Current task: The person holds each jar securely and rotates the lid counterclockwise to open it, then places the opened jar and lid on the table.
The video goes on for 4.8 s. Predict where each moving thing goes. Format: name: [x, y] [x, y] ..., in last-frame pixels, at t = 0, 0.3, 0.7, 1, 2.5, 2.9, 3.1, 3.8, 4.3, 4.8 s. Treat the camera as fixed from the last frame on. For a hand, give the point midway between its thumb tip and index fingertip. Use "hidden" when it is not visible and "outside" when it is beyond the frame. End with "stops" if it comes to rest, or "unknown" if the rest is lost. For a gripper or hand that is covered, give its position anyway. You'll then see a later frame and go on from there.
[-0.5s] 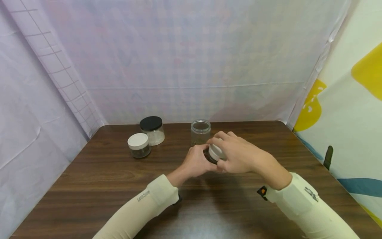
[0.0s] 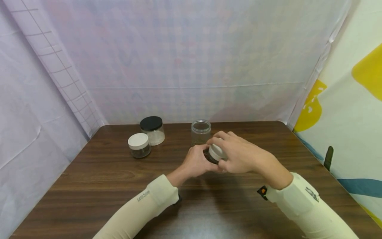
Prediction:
small white lid: [217, 152] [217, 151] [220, 148] [221, 144] [238, 139] [241, 140] [241, 140] [241, 142] stops
left hand: [219, 159] [220, 160] [220, 160] [219, 159] [214, 158] [212, 159] stops
right hand: [212, 154] [212, 153] [216, 148] [217, 146] [234, 136] [237, 136] [237, 136] [238, 138] [236, 142] [236, 141]

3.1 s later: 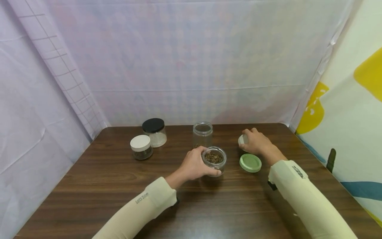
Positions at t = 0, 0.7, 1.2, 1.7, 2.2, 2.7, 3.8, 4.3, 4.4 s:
small clear jar of brown herbs: [214, 160] [214, 161] [214, 160] [212, 161] [210, 160] [206, 159] [203, 160] stops
left hand: [214, 161] [213, 162] [213, 161] [211, 162] [210, 161] [206, 160] [201, 160] stops
right hand: [239, 138] [240, 140] [238, 143] [238, 143] [238, 133] [228, 138] [223, 144] stops

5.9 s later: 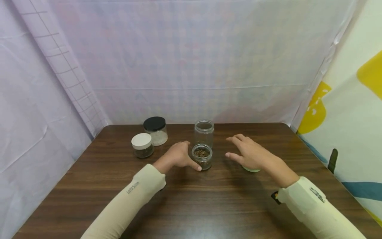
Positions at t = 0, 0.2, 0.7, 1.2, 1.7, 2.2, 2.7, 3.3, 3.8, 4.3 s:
wide clear jar of dark beans: [144, 151] [144, 151] [144, 151] [145, 150] [145, 149] [144, 149] [151, 138] [177, 148] [200, 159] [208, 162]
wide white lid: [141, 141] [141, 141] [141, 141] [142, 140] [142, 140] [142, 139] [149, 128] [178, 135] [201, 145] [214, 151]
left hand: [195, 155] [184, 138] [142, 135] [141, 147] [142, 148] [141, 146] [150, 135] [178, 140] [199, 151] [212, 156]
right hand: [224, 146] [225, 146] [228, 149] [226, 149] [228, 149] [228, 149] [227, 148] [224, 146] [215, 139] [208, 149]

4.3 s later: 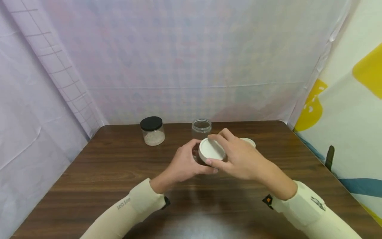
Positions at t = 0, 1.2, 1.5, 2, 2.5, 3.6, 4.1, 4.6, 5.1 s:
wide clear jar of dark beans: [206, 161] [211, 165] [210, 165] [210, 166] [211, 167] stops
wide white lid: [211, 151] [215, 154] [214, 155] [213, 157] [215, 159] [214, 155] [215, 159] [216, 156] [215, 155]
left hand: [210, 155] [219, 161] [218, 161] [217, 161] [218, 163] [218, 163] [219, 161] [219, 164] [219, 166]
right hand: [205, 149] [205, 152] [204, 153] [203, 157] [207, 159] [205, 153] [208, 157] [207, 146] [208, 151]

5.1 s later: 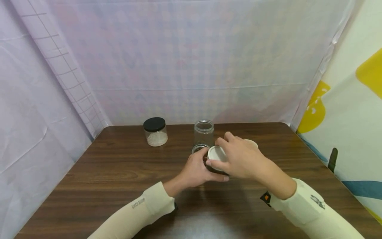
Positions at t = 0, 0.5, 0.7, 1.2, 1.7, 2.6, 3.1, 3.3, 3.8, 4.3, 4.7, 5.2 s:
right hand: [210, 152] [211, 159] [212, 161] [212, 160] [211, 142] [211, 159] [208, 155] [211, 146] [210, 153] [210, 157] [211, 160] [212, 144]

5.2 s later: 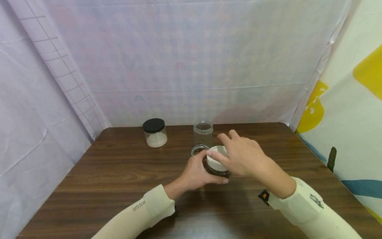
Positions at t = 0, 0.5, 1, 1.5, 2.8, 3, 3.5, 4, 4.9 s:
wide clear jar of dark beans: [214, 171] [212, 170] [212, 170] [215, 171] [212, 170] [212, 170] [212, 157] [188, 131] [181, 141]
wide white lid: [218, 158] [216, 158] [216, 162] [219, 158] [218, 160] [218, 160] [228, 137] [246, 130] [260, 139]
left hand: [220, 166] [222, 165] [220, 164] [222, 165] [221, 164] [220, 166] [213, 158] [190, 131] [181, 140]
right hand: [212, 145] [209, 156] [211, 161] [212, 150] [213, 160] [213, 158] [222, 135] [240, 127] [257, 136]

